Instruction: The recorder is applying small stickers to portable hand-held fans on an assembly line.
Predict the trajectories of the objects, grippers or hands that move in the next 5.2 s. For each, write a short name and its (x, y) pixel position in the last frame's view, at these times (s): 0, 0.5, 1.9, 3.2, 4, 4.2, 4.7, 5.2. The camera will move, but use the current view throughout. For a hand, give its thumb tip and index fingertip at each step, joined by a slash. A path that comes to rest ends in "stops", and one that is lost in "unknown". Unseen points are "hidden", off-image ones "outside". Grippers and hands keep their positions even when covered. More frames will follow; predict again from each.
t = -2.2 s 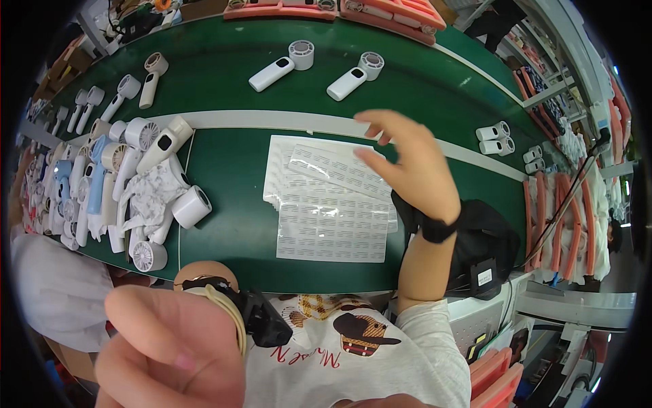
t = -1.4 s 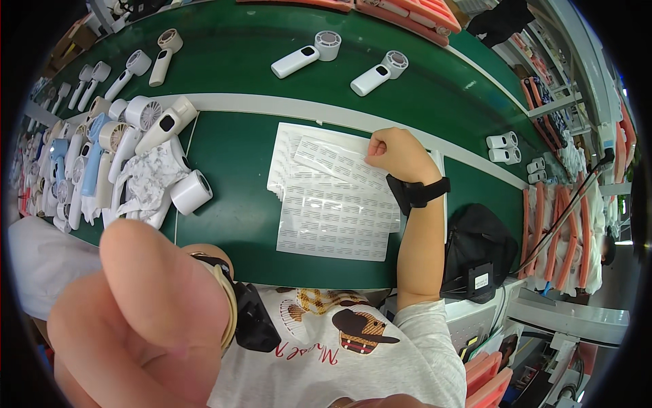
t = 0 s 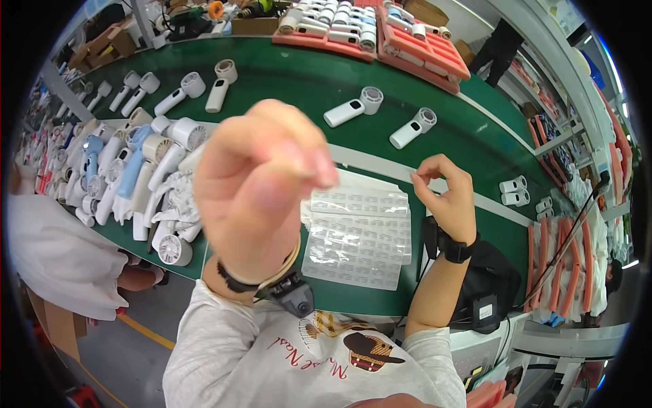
white handheld fan: (354, 106) (354, 106) (354, 106) (441, 129) (383, 138) (382, 140) (394, 127) (402, 136)
white handheld fan: (414, 128) (414, 128) (414, 128) (466, 111) (497, 115) (504, 111) (526, 105) (551, 112)
narrow clear sticker sheet: (361, 202) (371, 206) (400, 195) (374, 211) stops
small clear sticker: hidden (445, 170) (449, 156) (560, 186) (472, 144) (473, 150) (397, 211) (393, 202)
small clear sticker: hidden hidden hidden (528, 191) (423, 194) (422, 185) (458, 178) (459, 173)
left hand: (302, 183)/(304, 197) (374, 195)/(373, 184) (398, 188)/(399, 181) (451, 122)/(447, 129) (301, 111)/(430, 132) (288, 119)/(432, 127) (330, 119)/(425, 99) (337, 126)/(413, 111)
right hand: (416, 175)/(423, 171) (452, 178)/(460, 166) (450, 189)/(467, 160) (523, 196)/(559, 186) (425, 204)/(465, 149) (426, 192)/(473, 150) (402, 224)/(408, 210) (394, 216)/(403, 204)

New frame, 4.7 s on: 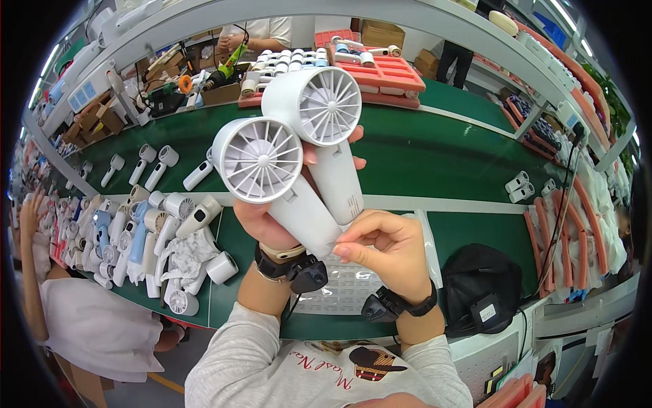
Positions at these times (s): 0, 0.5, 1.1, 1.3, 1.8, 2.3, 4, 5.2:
white handheld fan: (278, 186) (280, 192) (310, 169) (352, 149) (346, 184) stops
white handheld fan: (327, 138) (326, 140) (374, 134) (350, 118) (369, 168) stops
left hand: (241, 192)/(306, 153) (238, 198)/(306, 163) (287, 167)/(338, 141) (344, 161)/(346, 137) (341, 172)/(341, 151) outside outside outside
right hand: (340, 252)/(343, 239) (334, 246)/(341, 235) (362, 216)/(390, 215) (394, 206)/(413, 213) (406, 207)/(419, 217) (343, 209)/(346, 188) unknown

